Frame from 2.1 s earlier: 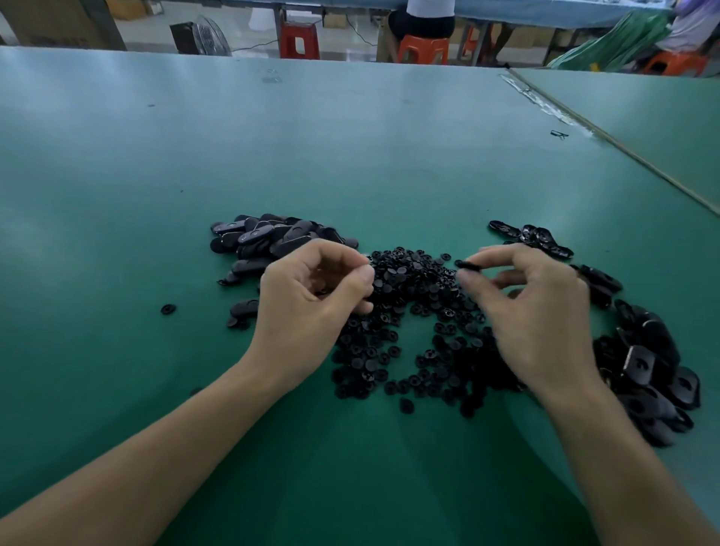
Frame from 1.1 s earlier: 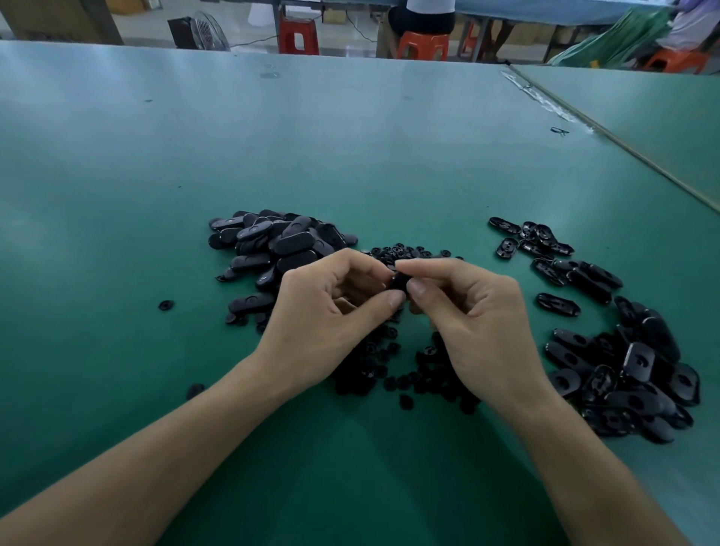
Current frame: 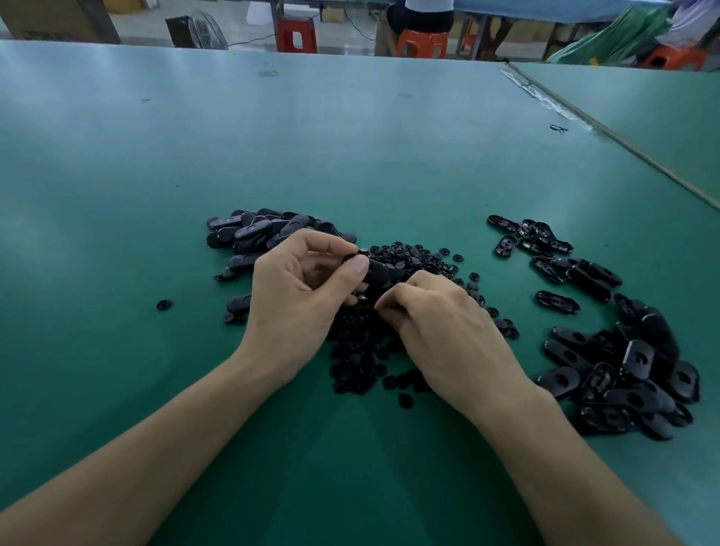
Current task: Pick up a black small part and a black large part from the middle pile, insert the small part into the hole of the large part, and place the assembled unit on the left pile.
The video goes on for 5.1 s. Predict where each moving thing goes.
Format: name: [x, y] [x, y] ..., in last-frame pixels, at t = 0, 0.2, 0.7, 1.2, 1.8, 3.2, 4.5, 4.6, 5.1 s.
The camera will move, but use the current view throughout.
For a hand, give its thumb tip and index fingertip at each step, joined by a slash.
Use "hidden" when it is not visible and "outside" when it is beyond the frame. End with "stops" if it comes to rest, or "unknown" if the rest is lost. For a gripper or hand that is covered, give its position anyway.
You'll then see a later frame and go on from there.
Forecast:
black oval plastic shell: [376, 271] [369, 261] [377, 266] [381, 276] [369, 280] [383, 283] [361, 262] [332, 241] hidden
black oval plastic shell: [557, 302] [557, 302] [557, 302] [557, 302] [557, 302] [557, 302] hidden hidden [525, 279]
left hand: [364, 261]/[354, 255] [361, 258]/[358, 244] [364, 268]/[365, 252] [383, 285]/[386, 265] [378, 285]/[383, 265] [389, 291]/[389, 267] [352, 263]/[356, 247] [326, 247]/[332, 228] [337, 253]/[290, 196]
right hand: [381, 304]/[374, 302] [402, 282]/[389, 273] [407, 276]/[397, 267] [391, 282]/[393, 276] [384, 289]/[373, 272] [387, 294]/[388, 280] [477, 275]/[478, 254] [511, 291]/[515, 267] [537, 273]/[516, 260]

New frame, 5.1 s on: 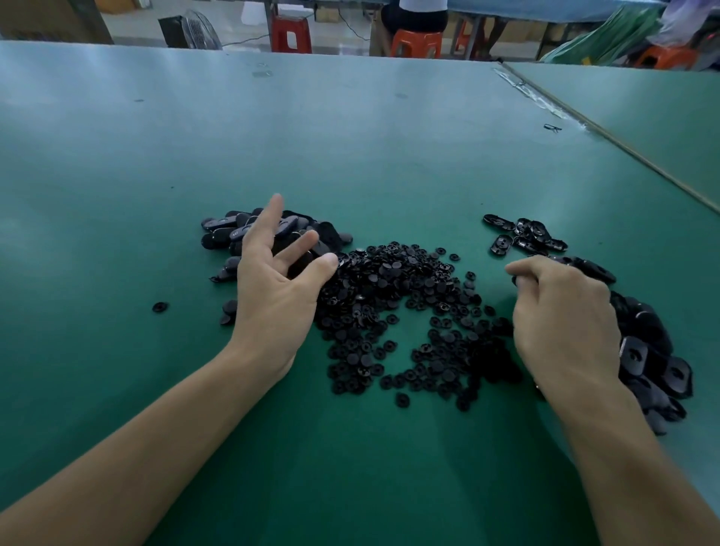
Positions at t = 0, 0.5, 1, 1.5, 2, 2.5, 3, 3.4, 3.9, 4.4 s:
black oval plastic shell: [518, 280] [405, 277] [391, 278] [378, 269] [377, 271] [380, 282] [382, 283] [382, 285] [369, 280] [380, 286]
small black round button: hidden hidden hidden [389, 315] [402, 284] [387, 281] hidden hidden hidden hidden
left hand: [333, 255]/[285, 199] [386, 288]/[385, 270] [380, 282]/[386, 266] [362, 270]/[366, 257] [361, 271]/[364, 259] [379, 286]/[380, 272] [381, 290]/[386, 276] [380, 295]/[388, 275] [377, 287]/[380, 268] [381, 296]/[384, 275]
right hand: [530, 273]/[510, 260] [412, 282]/[413, 262] [403, 282]/[407, 275] [389, 310]/[381, 304] [410, 282]/[396, 267] [390, 284]/[383, 276] [386, 288]/[390, 284] [389, 287]/[389, 285] [381, 291]/[372, 271] [387, 289]/[386, 286]

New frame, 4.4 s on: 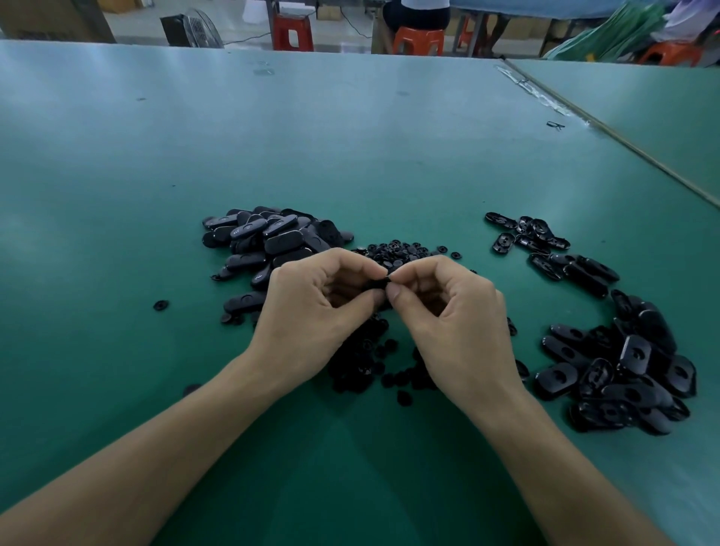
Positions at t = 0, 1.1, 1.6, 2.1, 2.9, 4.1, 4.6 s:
black oval plastic shell: [546, 267] [546, 267] [546, 267] [546, 267] [546, 267] [520, 269] [402, 261]
left hand: [382, 294]/[385, 274] [378, 294]/[394, 272] [376, 286]/[383, 269] [384, 293]/[384, 274] [381, 297]/[378, 276] [327, 255]/[296, 199] [387, 283]/[387, 258]
right hand: [388, 288]/[386, 285] [391, 292]/[390, 291] [389, 292]/[374, 276] [393, 292]/[385, 274] [387, 293]/[386, 288] [526, 275]/[511, 256] [408, 259]/[410, 246]

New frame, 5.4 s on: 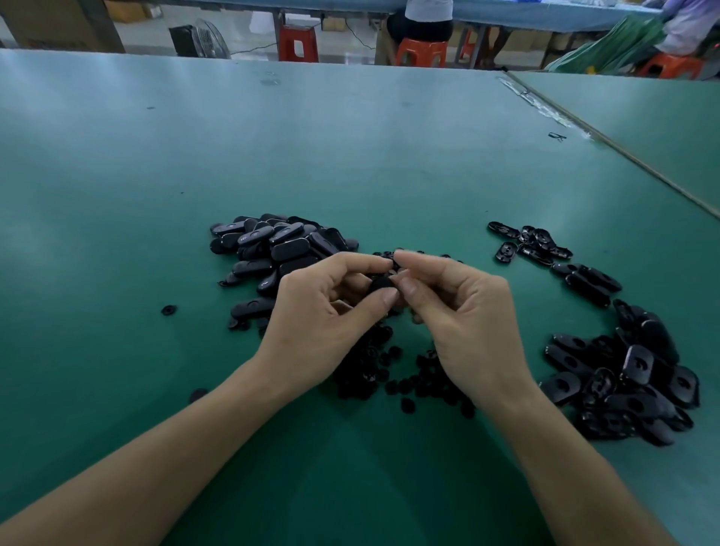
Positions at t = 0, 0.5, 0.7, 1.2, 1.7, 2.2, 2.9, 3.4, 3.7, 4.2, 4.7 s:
black oval plastic shell: [385, 283] [364, 268] [372, 272] [376, 267] [377, 273] [384, 282] [382, 289] [372, 283] [381, 281] [375, 286] [381, 294]
small black round button: hidden hidden hidden hidden [405, 309] [390, 288] [390, 289] hidden hidden hidden hidden
left hand: [395, 293]/[394, 263] [374, 266]/[368, 257] [374, 272]/[355, 264] [363, 267]/[365, 253] [364, 277]/[364, 264] [377, 290]/[382, 271] [386, 298]/[392, 277] [381, 295]/[386, 271] [377, 288]/[382, 271] [378, 290]/[385, 274] [382, 299]/[395, 281]
right hand: [402, 280]/[393, 256] [395, 300]/[389, 295] [398, 297]/[394, 298] [396, 307]/[402, 310] [404, 305]/[406, 306] [393, 290]/[388, 279] [392, 294]/[390, 290] [394, 297]/[381, 272] [387, 302]/[376, 280] [387, 299]/[382, 275] [392, 300]/[387, 296]

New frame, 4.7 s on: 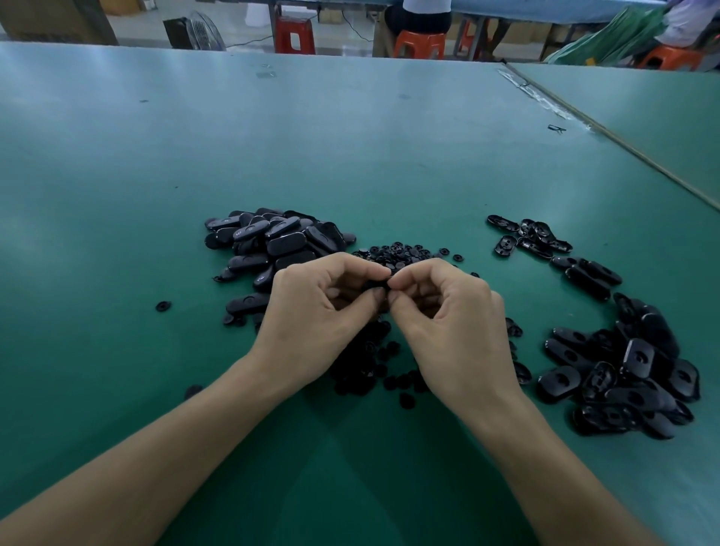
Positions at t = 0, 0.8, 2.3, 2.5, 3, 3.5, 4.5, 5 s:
left hand: [379, 292]/[391, 273] [384, 293]/[388, 271] [373, 284]/[379, 264] [379, 290]/[385, 267] [383, 298]/[390, 277] [386, 299]/[389, 280] [392, 290]/[391, 267] [385, 294]/[391, 271]
right hand: [389, 293]/[384, 289] [390, 284]/[383, 279] [391, 285]/[403, 274] [394, 288]/[385, 277] [389, 293]/[385, 289] [393, 291]/[381, 285] [392, 294]/[391, 276] [392, 292]/[396, 290]

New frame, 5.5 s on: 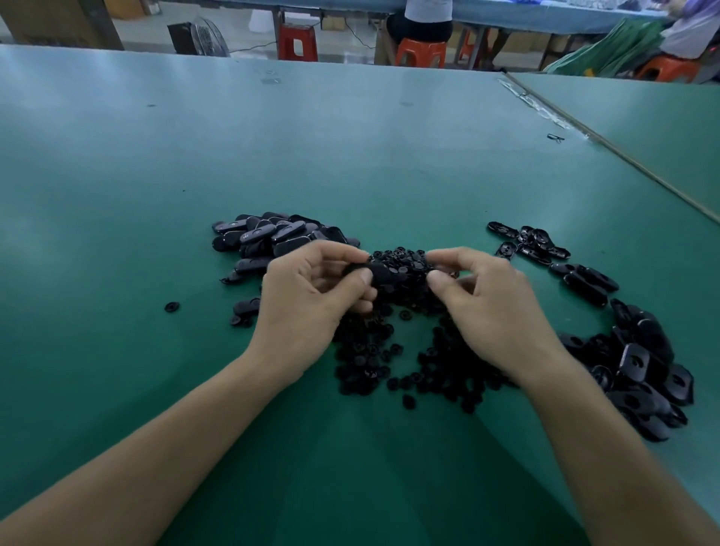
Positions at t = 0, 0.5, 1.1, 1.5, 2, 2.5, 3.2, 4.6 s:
black oval plastic shell: [371, 274] [298, 230] stops
black oval plastic shell: [505, 251] [494, 250] [481, 249] [387, 283] [393, 282] [373, 262] [386, 272] [392, 288]
left hand: [365, 276]/[367, 263] [331, 261]/[276, 215] [369, 270]/[363, 251] [384, 289]/[387, 266] [384, 285]/[384, 271] [373, 274]/[378, 250] [371, 280]/[382, 258] [388, 299]/[399, 272]
right hand: [430, 271]/[419, 255] [499, 266]/[484, 258] [497, 247]/[482, 235] [404, 281]/[393, 271] [399, 287]/[398, 275] [405, 299]/[396, 287] [419, 284]/[407, 269] [396, 290]/[399, 288]

